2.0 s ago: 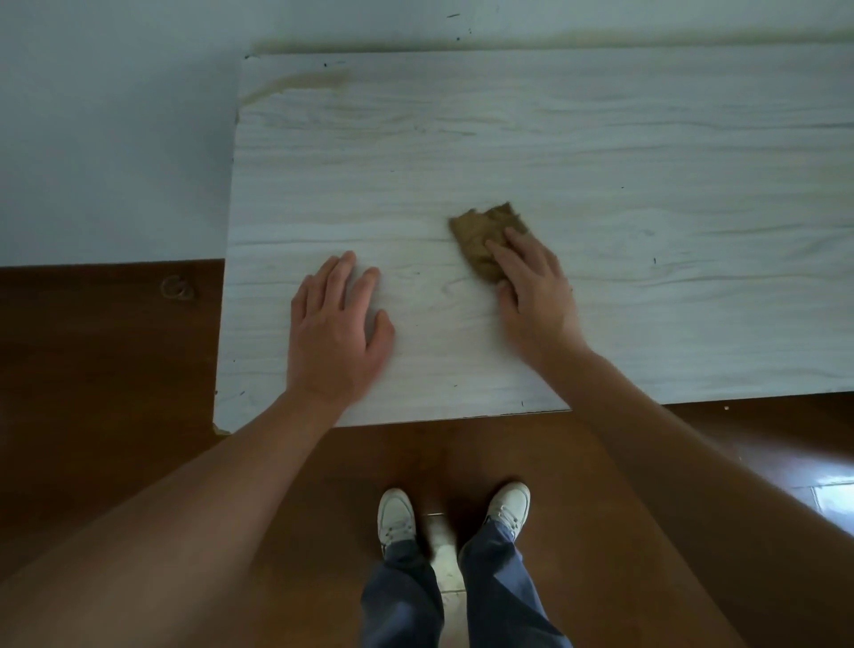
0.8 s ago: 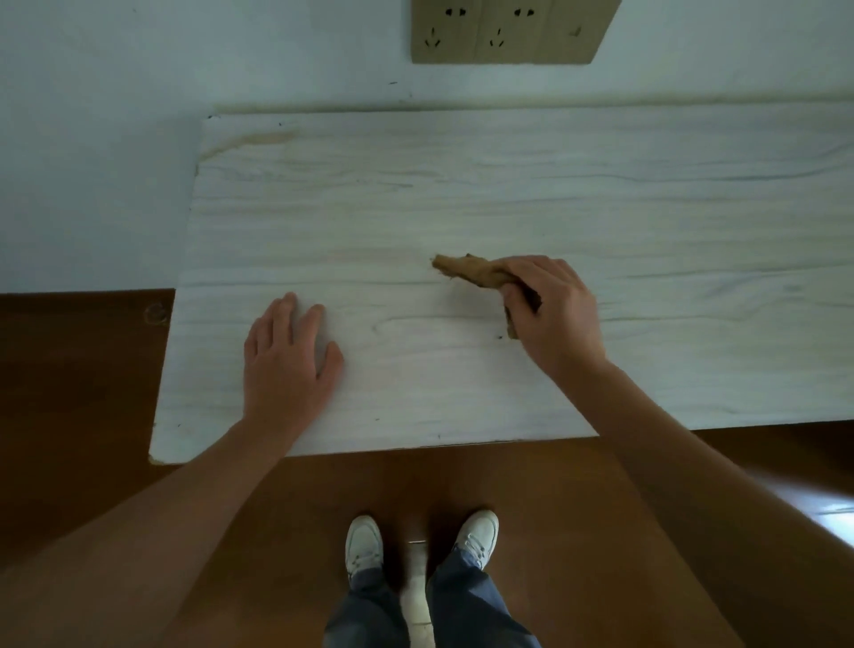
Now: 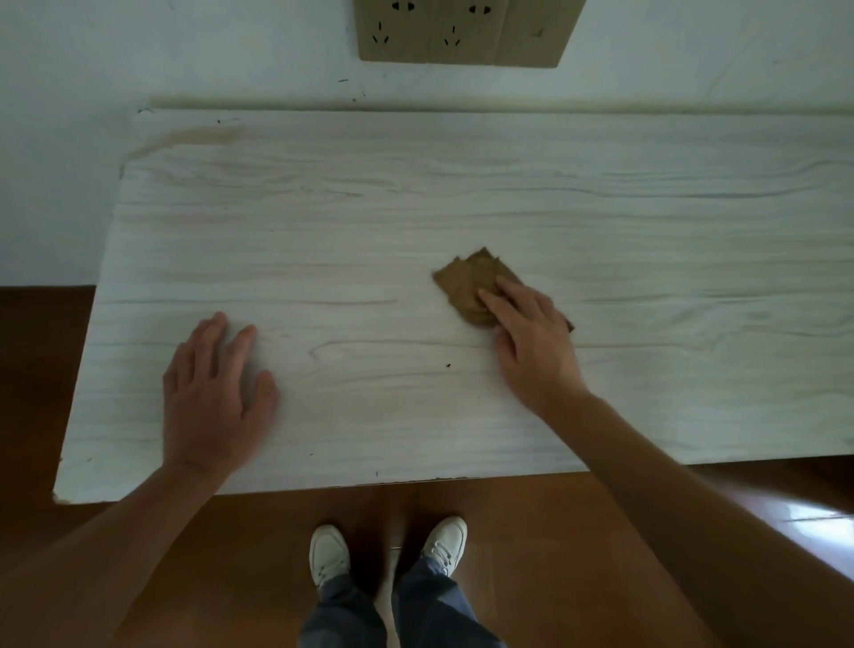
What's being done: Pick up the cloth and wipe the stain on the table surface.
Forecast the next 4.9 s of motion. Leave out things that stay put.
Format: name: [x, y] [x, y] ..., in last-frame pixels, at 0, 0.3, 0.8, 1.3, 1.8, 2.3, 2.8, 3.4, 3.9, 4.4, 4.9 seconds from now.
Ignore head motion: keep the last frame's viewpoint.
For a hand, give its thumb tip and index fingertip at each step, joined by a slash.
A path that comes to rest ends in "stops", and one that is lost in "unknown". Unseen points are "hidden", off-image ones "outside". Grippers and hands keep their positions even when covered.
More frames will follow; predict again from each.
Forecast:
brown cloth: [480, 286] [492, 260] [401, 365] [407, 357] [260, 453] [322, 370] [371, 363] [330, 390] [297, 318] [239, 186] [251, 151]
left hand: [264, 372]/[244, 331] [264, 371]/[244, 330] [262, 376]/[246, 333] [184, 396]/[194, 349] [182, 398]/[192, 347] [183, 398]/[191, 349] [183, 398]/[190, 350] [184, 398]/[192, 349] [186, 395]/[191, 346] [191, 395]/[197, 346] [184, 355]/[182, 321]
right hand: [503, 328]/[489, 293] [521, 294]/[507, 264] [415, 414]/[411, 373] [422, 403]/[425, 365] [282, 503]/[276, 462] [332, 417]/[334, 377] [376, 404]/[388, 369] [326, 436]/[340, 390] [294, 355]/[303, 315] [236, 226]/[244, 198] [275, 179]/[267, 154]

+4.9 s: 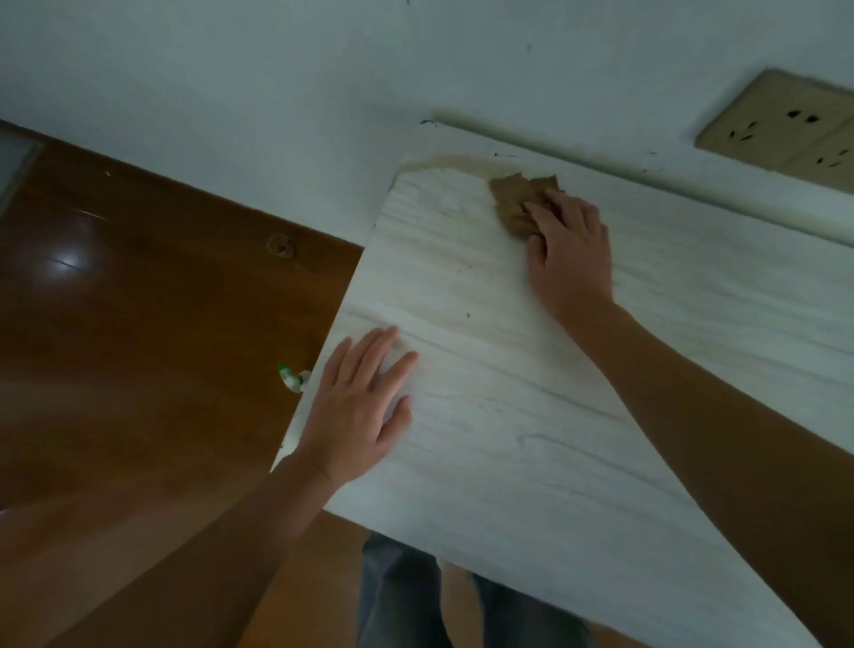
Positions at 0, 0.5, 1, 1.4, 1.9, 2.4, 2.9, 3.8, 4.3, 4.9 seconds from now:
brown cloth: [524, 203] [440, 158] [444, 139] [384, 221] [416, 166] [442, 326] [415, 162] [418, 313] [353, 485] [629, 458]
left hand: [406, 394]/[407, 354] [404, 384]/[402, 338] [403, 384]/[401, 337] [405, 384]/[403, 338] [404, 383]/[401, 338] [404, 385]/[402, 338] [401, 384]/[403, 340] [313, 459]/[326, 427] [309, 455]/[317, 422] [500, 436]/[502, 395]
right hand: [539, 240]/[536, 208] [450, 202]/[436, 161] [461, 176]/[452, 141] [417, 246]/[386, 220] [446, 196]/[420, 168] [468, 372]/[443, 332] [429, 202]/[418, 161] [430, 358]/[425, 311] [373, 534]/[347, 490] [652, 486]/[669, 437]

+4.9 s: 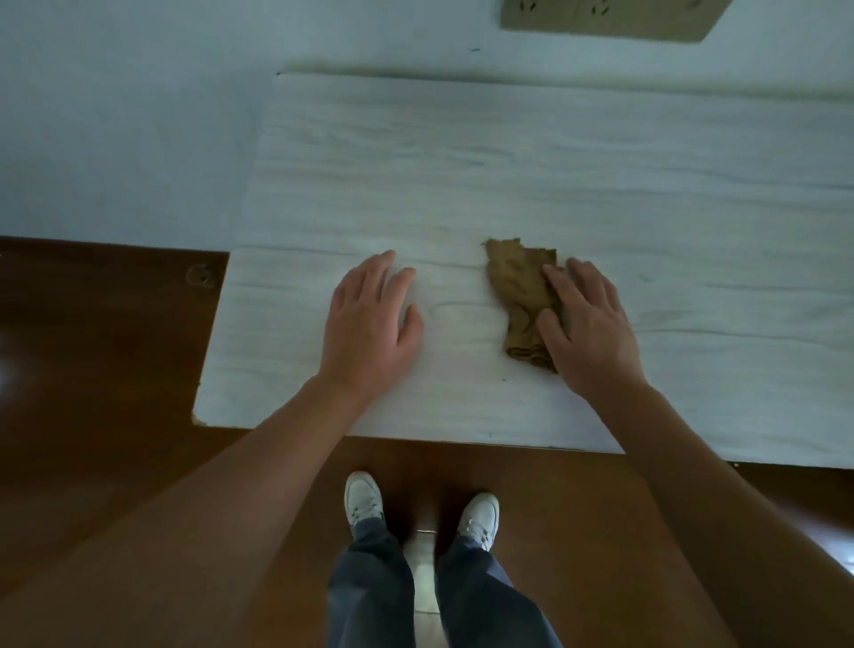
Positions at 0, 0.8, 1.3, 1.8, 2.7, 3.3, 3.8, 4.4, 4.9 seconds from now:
brown cloth: [526, 297] [570, 201] [604, 201] [588, 219] [665, 132] [592, 212] [499, 280] [410, 399] [431, 363]
left hand: [406, 309]/[401, 276] [402, 298]/[392, 265] [403, 298]/[390, 266] [403, 299]/[390, 269] [402, 300]/[389, 268] [403, 300]/[391, 266] [403, 300]/[394, 268] [290, 351]/[293, 316] [286, 349]/[290, 316]
right hand: [547, 307]/[554, 269] [612, 223]/[584, 186] [614, 248]/[602, 215] [608, 245]/[606, 208] [674, 171]/[668, 140] [612, 253]/[595, 217] [527, 322]/[503, 287] [425, 446]/[412, 406] [443, 403]/[438, 355]

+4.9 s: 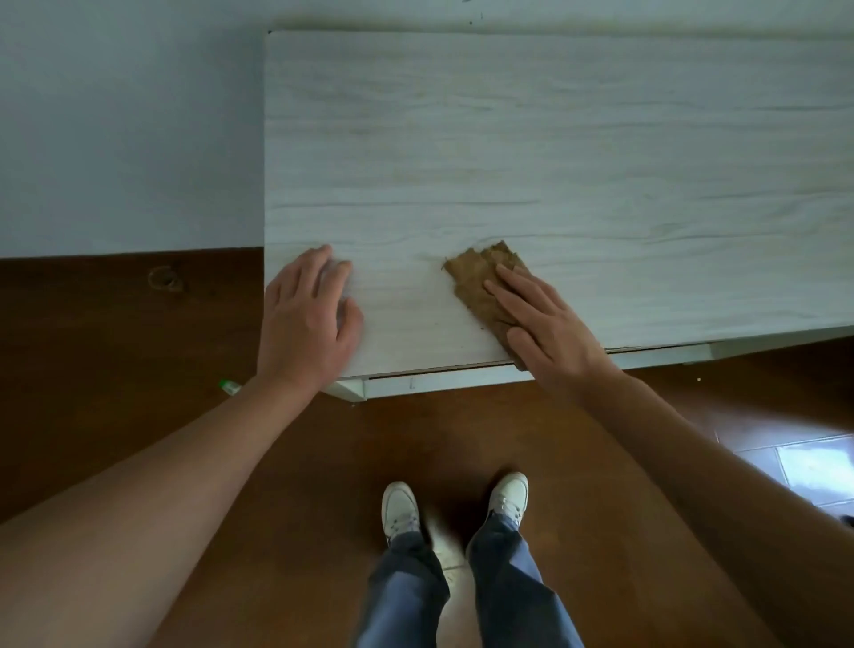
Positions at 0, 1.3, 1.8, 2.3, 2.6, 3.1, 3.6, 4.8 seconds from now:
brown cloth: [491, 290] [427, 146] [307, 62] [311, 60] [313, 62] [289, 102] [278, 49] [325, 62]
right hand: [513, 322]/[494, 283] [403, 181]/[425, 137] [319, 85]/[312, 61] [360, 68]/[327, 52] [362, 92]/[328, 57] [300, 122]/[292, 91] [294, 38]/[275, 16] [381, 56]/[350, 42]

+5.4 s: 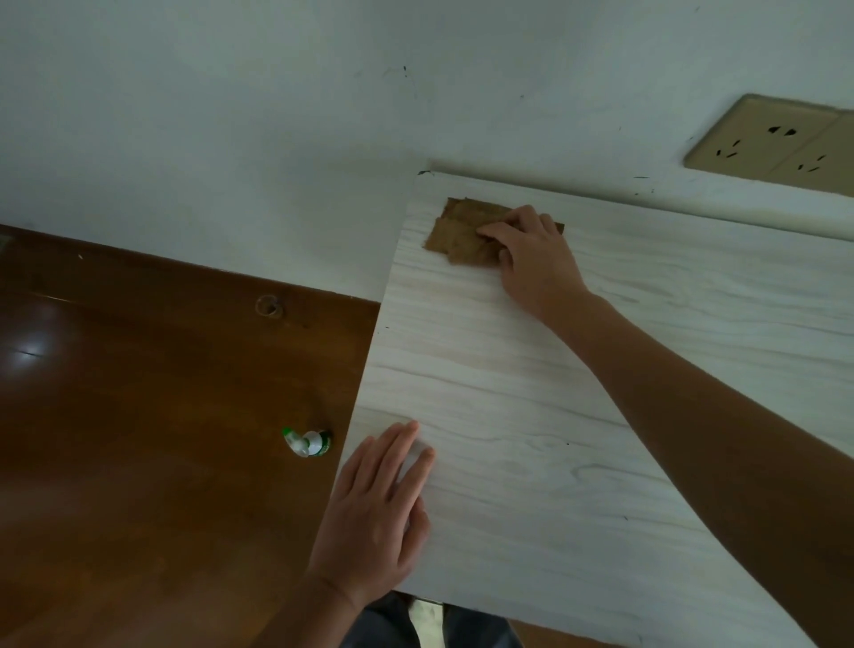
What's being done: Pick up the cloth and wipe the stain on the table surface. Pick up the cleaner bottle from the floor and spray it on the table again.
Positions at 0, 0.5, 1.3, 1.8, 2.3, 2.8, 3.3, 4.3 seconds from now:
brown cloth: [478, 231] [499, 240] stops
white spray bottle with green nozzle: [311, 442] [311, 442] [311, 442] [311, 442] [311, 442] [311, 442] [307, 440] [287, 508]
left hand: [421, 500]/[427, 450] [417, 496]/[423, 451] [282, 647]/[299, 627] outside outside [34, 504]/[45, 516] [180, 473]/[180, 487] [15, 499]/[28, 508]
right hand: [508, 252]/[486, 229] [541, 338]/[544, 295] outside outside outside [200, 539]/[198, 541] [271, 443]/[286, 434] [224, 554]/[265, 539]

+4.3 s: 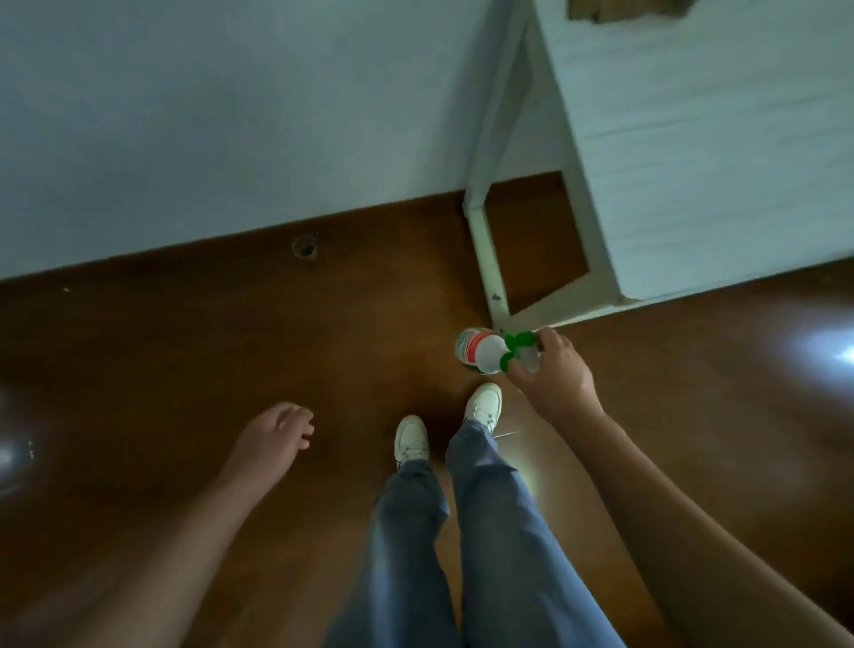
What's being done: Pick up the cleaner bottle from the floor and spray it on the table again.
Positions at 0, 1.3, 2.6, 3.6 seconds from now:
white spray bottle with green nozzle: [488, 350] outside outside outside
left hand: [308, 406]/[315, 415] [770, 475]/[764, 497] outside outside/[800, 124]
right hand: [511, 361]/[529, 342] outside outside outside

